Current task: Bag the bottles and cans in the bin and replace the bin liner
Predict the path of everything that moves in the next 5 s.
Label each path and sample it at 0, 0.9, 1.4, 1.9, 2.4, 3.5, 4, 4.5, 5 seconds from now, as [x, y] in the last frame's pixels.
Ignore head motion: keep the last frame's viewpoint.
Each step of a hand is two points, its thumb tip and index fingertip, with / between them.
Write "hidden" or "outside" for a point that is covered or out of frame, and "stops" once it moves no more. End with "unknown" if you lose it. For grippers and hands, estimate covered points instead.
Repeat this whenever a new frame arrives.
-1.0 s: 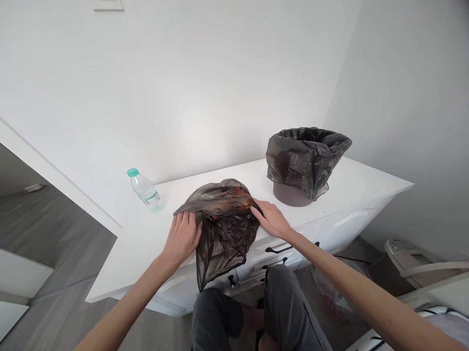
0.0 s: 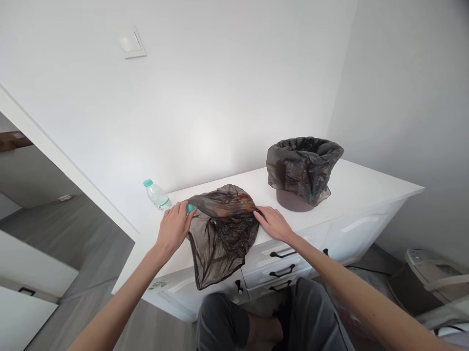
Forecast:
clear plastic bottle with teal cap: [202, 208] [179, 208] [166, 208] [127, 206] [145, 209] stops
translucent black trash bag: [222, 227] [206, 243] [210, 242] [210, 242] [210, 242] [211, 238] [211, 232] [215, 233] [216, 234]
left hand: [195, 211]/[191, 210] [153, 185]/[159, 181] [119, 178]/[130, 179] [108, 181]/[110, 180] [138, 192]/[133, 191] [195, 266]/[204, 250] [212, 244]/[211, 220] [219, 242]/[214, 212] [220, 240]/[207, 214]

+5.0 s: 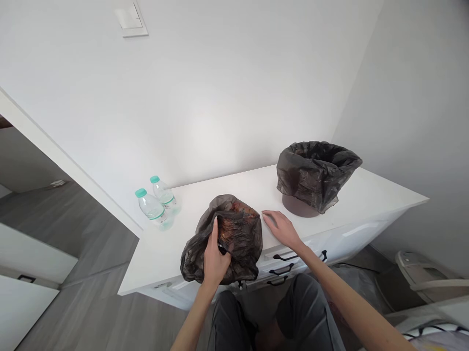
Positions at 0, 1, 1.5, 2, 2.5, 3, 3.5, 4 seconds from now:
orange soda can: hidden [215, 237] [205, 239] [174, 240] [151, 240] stops
orange soda can: hidden hidden hidden [247, 219] [247, 218] [247, 219] [244, 238] [165, 258]
translucent black trash bag: [225, 240] [228, 243] [233, 248] [238, 247] [240, 245] [240, 244] [243, 260] [240, 258]
left hand: [228, 245]/[215, 219] [221, 245]/[211, 209] [210, 250]/[184, 216] unknown
right hand: [265, 217]/[262, 214] [236, 256]/[228, 234] [248, 228]/[242, 213] [249, 223]/[251, 217] [245, 225]/[252, 217] [241, 223]/[250, 221] [241, 243]/[249, 236] [258, 219]/[262, 230]

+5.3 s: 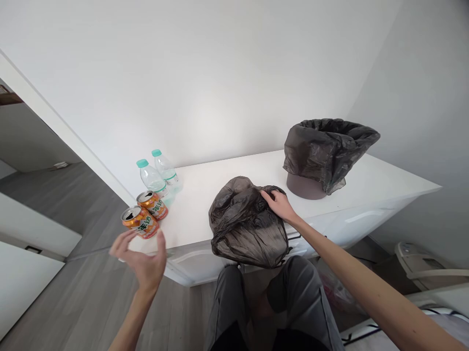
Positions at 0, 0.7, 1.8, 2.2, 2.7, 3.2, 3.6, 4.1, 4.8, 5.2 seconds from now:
translucent black trash bag: [247, 223] hidden [227, 228] [230, 223] [227, 218] [230, 212] [229, 212] [240, 197] [231, 210] [238, 226]
left hand: [164, 229]/[139, 227] [225, 230]/[217, 215] [201, 208]/[192, 206] [204, 208]/[193, 203] [213, 223]/[216, 206] [209, 224]/[210, 205] [200, 239]/[206, 229] [205, 229]/[209, 210] [202, 249]/[203, 220] [196, 266]/[213, 251]

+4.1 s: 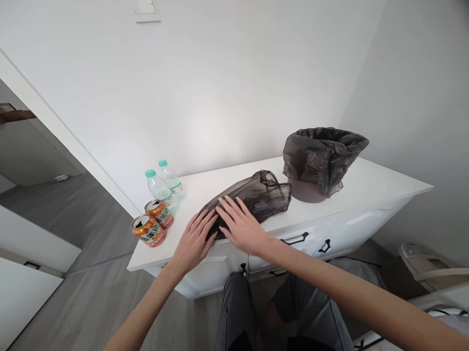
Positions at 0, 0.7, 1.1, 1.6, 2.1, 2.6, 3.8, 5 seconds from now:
translucent black trash bag: [245, 202] [236, 215] [250, 231] [251, 212] [252, 209] [247, 212] [238, 214] [260, 177]
left hand: [213, 234]/[216, 215] [210, 255]/[210, 226] [208, 269]/[224, 252] [246, 231]/[249, 212] [238, 243]/[238, 220] [241, 218]/[244, 206] [232, 223]/[234, 210] [214, 224]/[212, 211]
right hand: [220, 231]/[213, 213] [253, 207]/[254, 195] [238, 264]/[223, 247] [250, 212]/[252, 190] [269, 232]/[252, 223] [258, 209]/[257, 202] [241, 216]/[238, 205] [258, 190]/[256, 184]

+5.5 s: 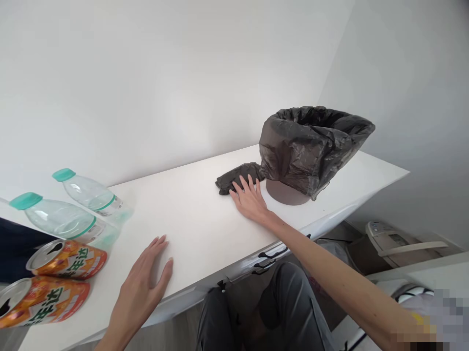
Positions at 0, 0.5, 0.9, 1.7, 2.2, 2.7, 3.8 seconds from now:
translucent black trash bag: [238, 177] [244, 165] [249, 169] stops
small brown bin with black liner: [308, 154] [308, 154] [308, 154] [300, 163] [216, 193] [176, 208] [180, 201]
left hand: [171, 264]/[168, 242] [170, 263]/[167, 241] [167, 268]/[165, 248] [161, 276]/[162, 254] stops
right hand: [233, 190]/[234, 180] [239, 175]/[243, 170] [237, 192]/[239, 178] [298, 148]/[306, 152] [210, 203]/[218, 195] [140, 261]/[143, 226] [267, 203]/[271, 214]

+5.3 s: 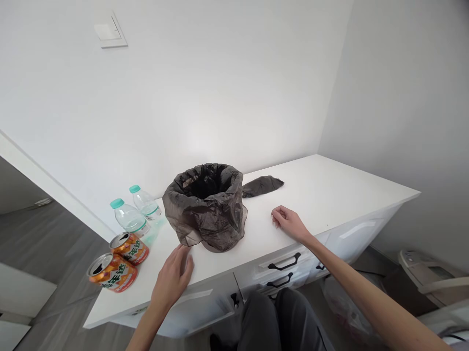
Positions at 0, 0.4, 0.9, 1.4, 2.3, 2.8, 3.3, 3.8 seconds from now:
clear plastic bottle with teal cap: [146, 204] [146, 204] [146, 204] [161, 201] [200, 192] hidden hidden hidden
left hand: [191, 259]/[193, 248] [190, 265]/[192, 251] [158, 204]/[156, 191] unknown

